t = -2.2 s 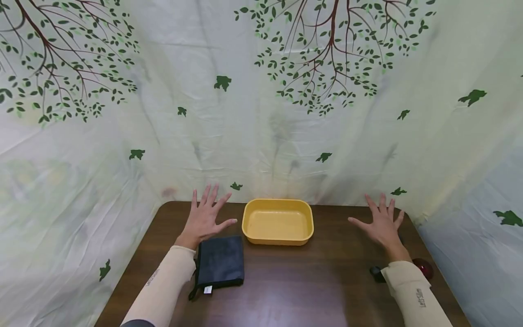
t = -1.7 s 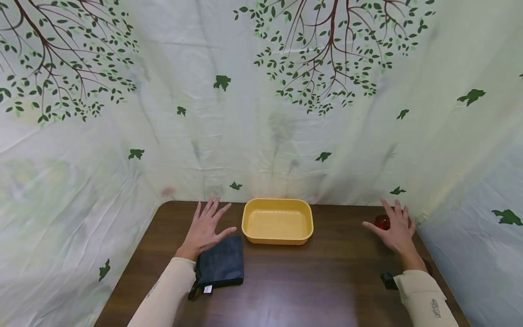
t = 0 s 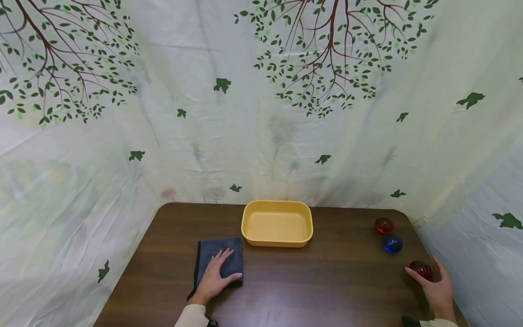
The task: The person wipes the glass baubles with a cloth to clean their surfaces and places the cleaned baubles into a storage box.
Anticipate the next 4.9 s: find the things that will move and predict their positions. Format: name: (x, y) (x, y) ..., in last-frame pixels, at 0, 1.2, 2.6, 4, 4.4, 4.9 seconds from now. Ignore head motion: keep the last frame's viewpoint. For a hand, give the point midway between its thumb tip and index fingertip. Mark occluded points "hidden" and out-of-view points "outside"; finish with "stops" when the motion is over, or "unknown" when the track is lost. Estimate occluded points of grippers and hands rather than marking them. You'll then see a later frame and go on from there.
dark gray cloth: (219, 260) (219, 260) (220, 258) (216, 250) (219, 250) (221, 246)
red glass bauble: (420, 271) (422, 270) (420, 271) (385, 261) (361, 253) (330, 244)
left hand: (230, 262) (229, 270) (224, 263) (209, 249) (208, 247) (212, 242)
right hand: (415, 259) (415, 266) (415, 267) (379, 257) (354, 250) (324, 241)

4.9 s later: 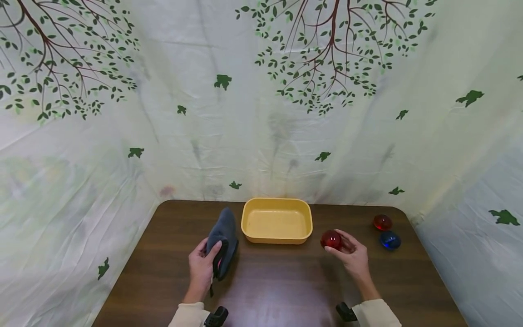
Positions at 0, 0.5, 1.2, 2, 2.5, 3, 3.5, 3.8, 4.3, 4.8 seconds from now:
dark gray cloth: (223, 243) (228, 239) (237, 234) (242, 233) (245, 233) (244, 235) (242, 236) (242, 236) (246, 232) (249, 231)
red glass bauble: (331, 241) (307, 235) (285, 231) (261, 225) (257, 226) (251, 227) (251, 229) (249, 230) (255, 228) (258, 226)
left hand: (213, 239) (219, 236) (226, 232) (233, 228) (238, 226) (233, 228) (232, 231) (232, 230) (239, 227) (241, 227)
right hand: (324, 237) (300, 232) (277, 229) (252, 223) (249, 225) (243, 227) (243, 230) (242, 231) (247, 227) (249, 225)

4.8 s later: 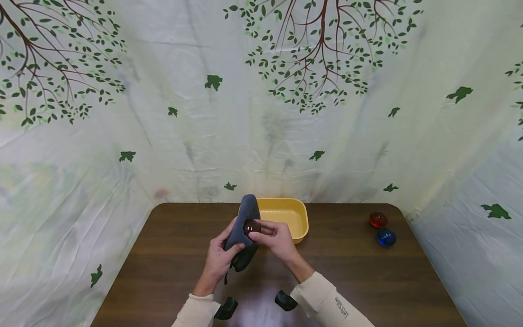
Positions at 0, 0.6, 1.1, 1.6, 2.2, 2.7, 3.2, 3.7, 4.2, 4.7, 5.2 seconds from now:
dark gray cloth: (243, 233) (246, 234) (245, 234) (245, 231) (246, 233) (252, 227) (251, 221) stops
red glass bauble: (253, 228) (255, 227) (256, 227) (256, 228) (254, 225) (260, 221) (260, 217) stops
left hand: (235, 229) (236, 226) (238, 230) (238, 228) (236, 223) (243, 220) (243, 216) stops
right hand: (243, 227) (246, 229) (247, 227) (247, 227) (248, 227) (253, 221) (253, 214) stops

